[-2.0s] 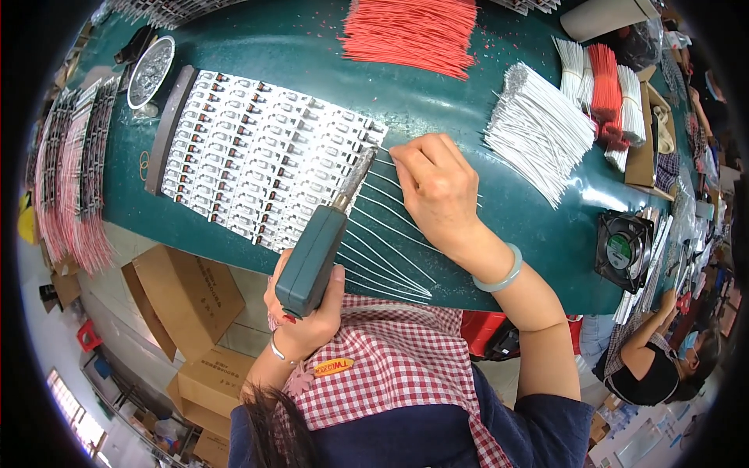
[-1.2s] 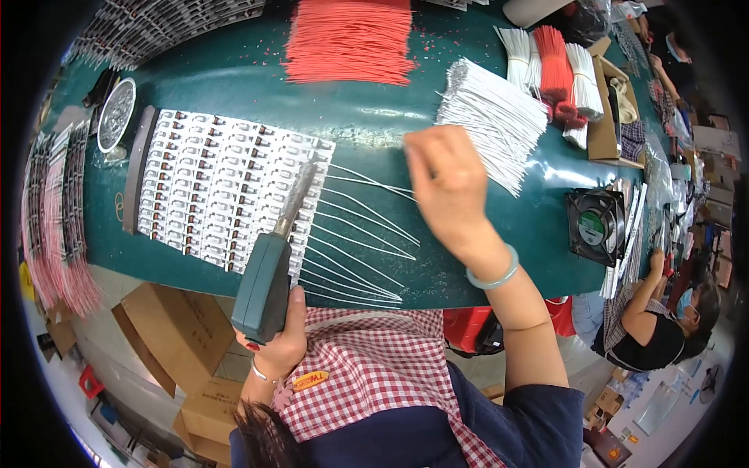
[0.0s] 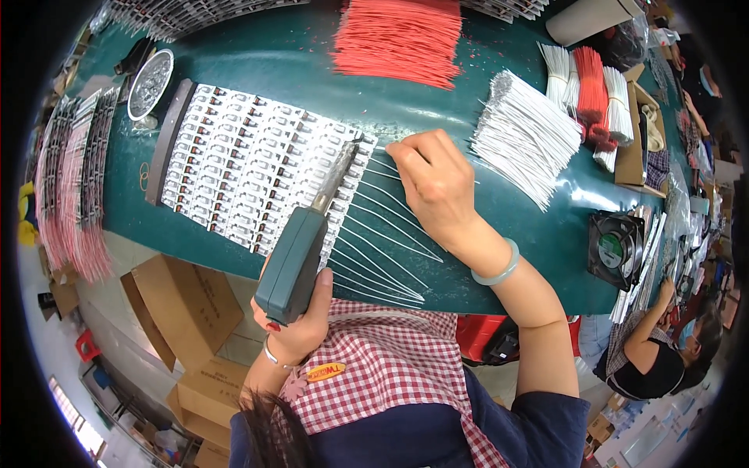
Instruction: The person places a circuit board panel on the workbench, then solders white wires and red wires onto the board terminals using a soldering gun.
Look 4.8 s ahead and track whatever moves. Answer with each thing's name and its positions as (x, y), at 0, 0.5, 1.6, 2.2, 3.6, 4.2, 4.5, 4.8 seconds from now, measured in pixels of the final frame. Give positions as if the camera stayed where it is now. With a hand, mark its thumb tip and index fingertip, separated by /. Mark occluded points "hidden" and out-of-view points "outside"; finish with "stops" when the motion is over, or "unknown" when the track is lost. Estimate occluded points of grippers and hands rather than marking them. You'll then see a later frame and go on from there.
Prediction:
dark green soldering gun: (294, 257) (308, 244) (285, 258) (257, 258) (240, 267) (234, 263) (242, 255) (223, 261)
white wire: (419, 160) (415, 163) (430, 171) stops
small bunch of red wires: hidden hidden hidden hidden hidden (408, 18) (434, 17) (411, 38)
left hand: (324, 273)/(308, 256) (329, 266)/(320, 252) (321, 274)/(301, 254) (288, 273)/(270, 252) (265, 275)/(245, 259) (260, 271)/(241, 255) (270, 268)/(251, 249) (253, 268)/(236, 250)
right hand: (404, 162)/(394, 152) (400, 167)/(391, 154) (451, 151)/(445, 144) (526, 128)/(527, 116) (398, 25)/(393, 16) (392, 19)/(384, 16) (395, 19)/(393, 16) (369, 28)/(370, 26)

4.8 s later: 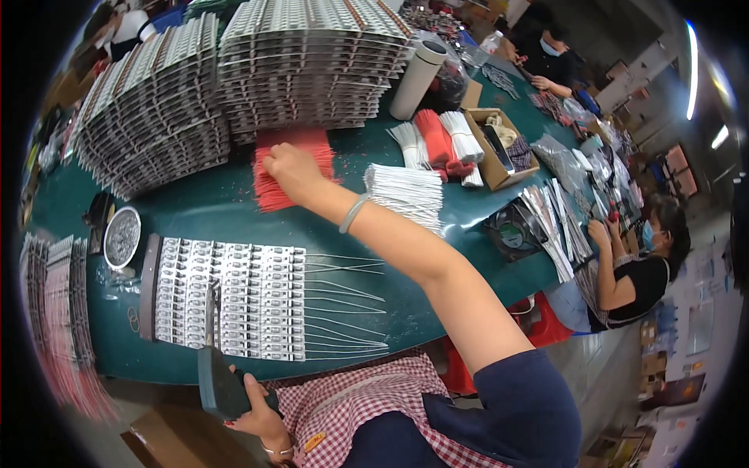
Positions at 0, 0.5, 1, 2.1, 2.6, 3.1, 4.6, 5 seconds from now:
dark green soldering gun: (219, 374) (217, 374) (224, 369) (281, 317) (283, 318) (279, 324) (276, 344) (276, 345)
small bunch of red wires: (302, 167) (332, 170) (364, 202) (345, 251) (346, 252) (346, 251) (345, 257) (344, 265)
left hand: (246, 374)/(227, 365) (251, 378)/(229, 364) (259, 375)/(234, 359) (305, 326)/(296, 324) (306, 327)/(294, 324) (305, 331)/(296, 333) (301, 351)/(287, 345) (300, 352)/(286, 347)
right hand: (272, 169)/(272, 167) (313, 203)/(311, 199) (352, 229)/(349, 231) (331, 256)/(317, 248) (330, 257)/(315, 249) (331, 257)/(316, 250) (330, 270)/(318, 257) (331, 275)/(314, 264)

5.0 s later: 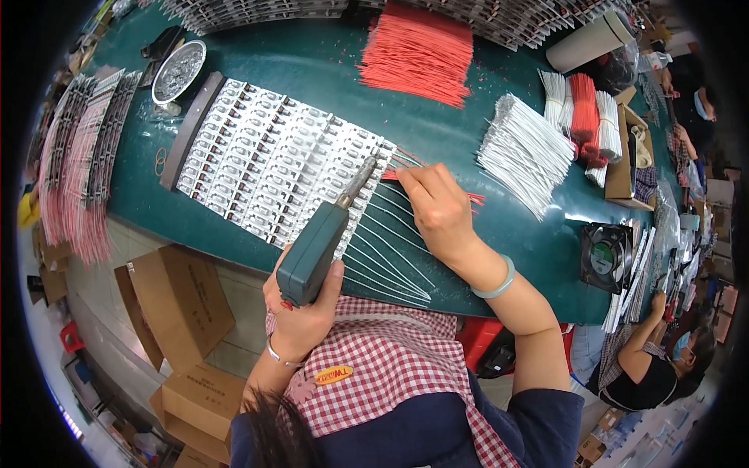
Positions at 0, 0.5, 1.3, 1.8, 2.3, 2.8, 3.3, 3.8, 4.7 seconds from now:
dark green soldering gun: (314, 247) (326, 245) (304, 260) (317, 259) (307, 264) (304, 270) (315, 267) (303, 274) (310, 275)
small bunch of red wires: (433, 187) (433, 187) (431, 191) (428, 198) (429, 197) (424, 204) (424, 204) (424, 203) (421, 215)
left hand: (338, 265)/(325, 253) (343, 265)/(334, 259) (330, 276)/(320, 264) (334, 278)/(325, 270) (331, 280)/(321, 271) (326, 287)/(312, 273) (331, 287)/(321, 277) (326, 290)/(315, 278) (326, 294)/(318, 283)
right hand: (412, 190)/(400, 170) (410, 194)/(403, 171) (408, 197)/(404, 176) (405, 204)/(398, 182) (405, 202)/(395, 180) (403, 207)/(395, 186) (402, 210)/(390, 189) (401, 209)/(390, 190) (399, 219)/(387, 198)

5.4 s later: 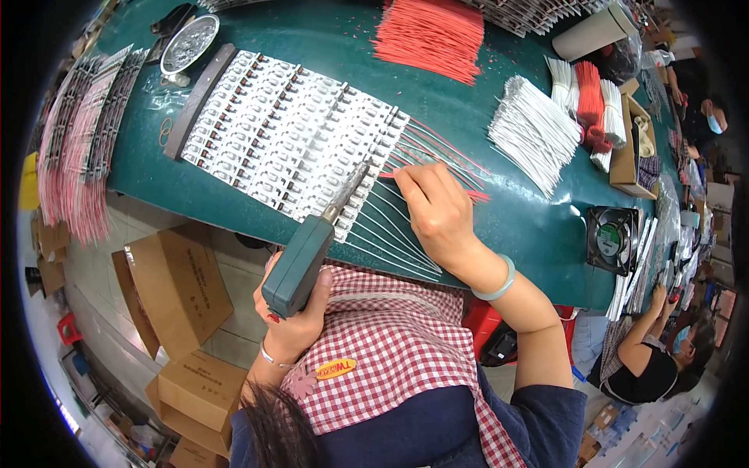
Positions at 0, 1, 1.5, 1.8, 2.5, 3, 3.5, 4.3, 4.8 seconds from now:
dark green soldering gun: (300, 259) (298, 254) (299, 251) (302, 255) (316, 257) (304, 262) (307, 265) (302, 270) (297, 275)
small bunch of red wires: (433, 186) (482, 109) (451, 174) (429, 189) (429, 192) (428, 193) (424, 203) (424, 202) (419, 214)
right hand: (411, 192)/(401, 171) (459, 124)/(456, 124) (424, 173)/(412, 169) (401, 189)/(392, 179) (402, 195)/(394, 180) (401, 192)/(393, 178) (397, 200)/(388, 189) (396, 199)/(388, 187) (393, 211)/(384, 197)

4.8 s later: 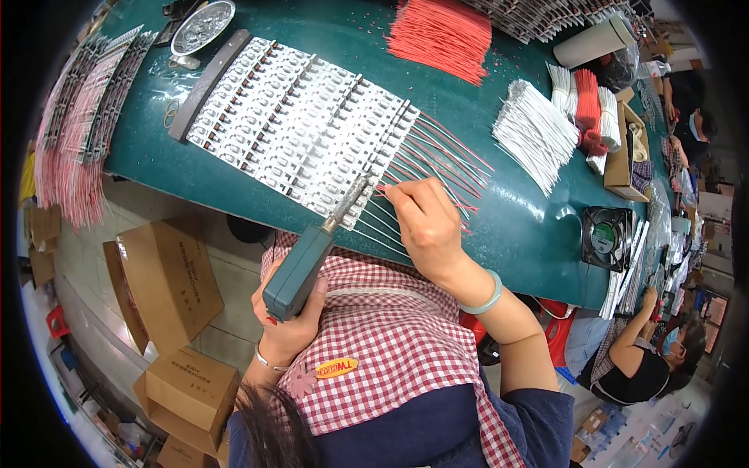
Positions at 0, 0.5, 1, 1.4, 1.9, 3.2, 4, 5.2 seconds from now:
dark green soldering gun: (298, 267) (306, 264) (298, 268) (306, 264) (295, 270) (301, 276) (288, 290) (286, 291)
small bunch of red wires: (425, 207) (423, 207) (422, 207) (422, 206) (423, 207) (419, 222) (417, 222) (413, 224)
left hand: (319, 281)/(309, 267) (325, 282)/(315, 271) (320, 285)/(309, 268) (323, 281)/(315, 268) (318, 284)/(308, 268) (321, 289)/(312, 278) (312, 302)/(302, 287) (311, 303)/(299, 287)
right hand: (399, 204)/(391, 188) (398, 205)/(389, 186) (397, 205)/(388, 186) (396, 206)/(389, 186) (396, 205)/(389, 186) (395, 218)/(387, 198) (391, 219)/(383, 201) (386, 222)/(379, 200)

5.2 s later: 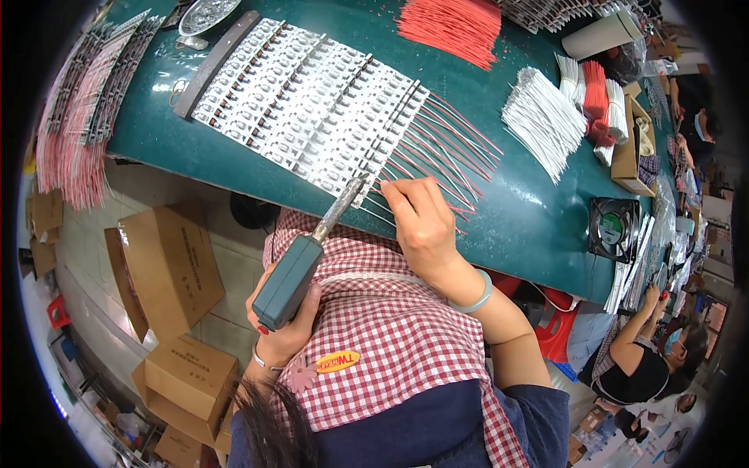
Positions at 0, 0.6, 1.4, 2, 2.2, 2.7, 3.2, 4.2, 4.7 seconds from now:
small bunch of red wires: (423, 207) (422, 209) (420, 211) (419, 213) (414, 215) stops
left hand: (314, 289)/(303, 271) (319, 283)/(310, 269) (312, 290)/(298, 272) (311, 289)/(299, 273) (313, 288)/(303, 273) (316, 287)/(307, 276) (305, 280)/(289, 258) (303, 290)/(295, 279) unknown
right hand: (395, 205)/(388, 182) (394, 206)/(388, 181) (393, 209)/(385, 189) (386, 199)/(390, 195) (382, 201)/(385, 197) stops

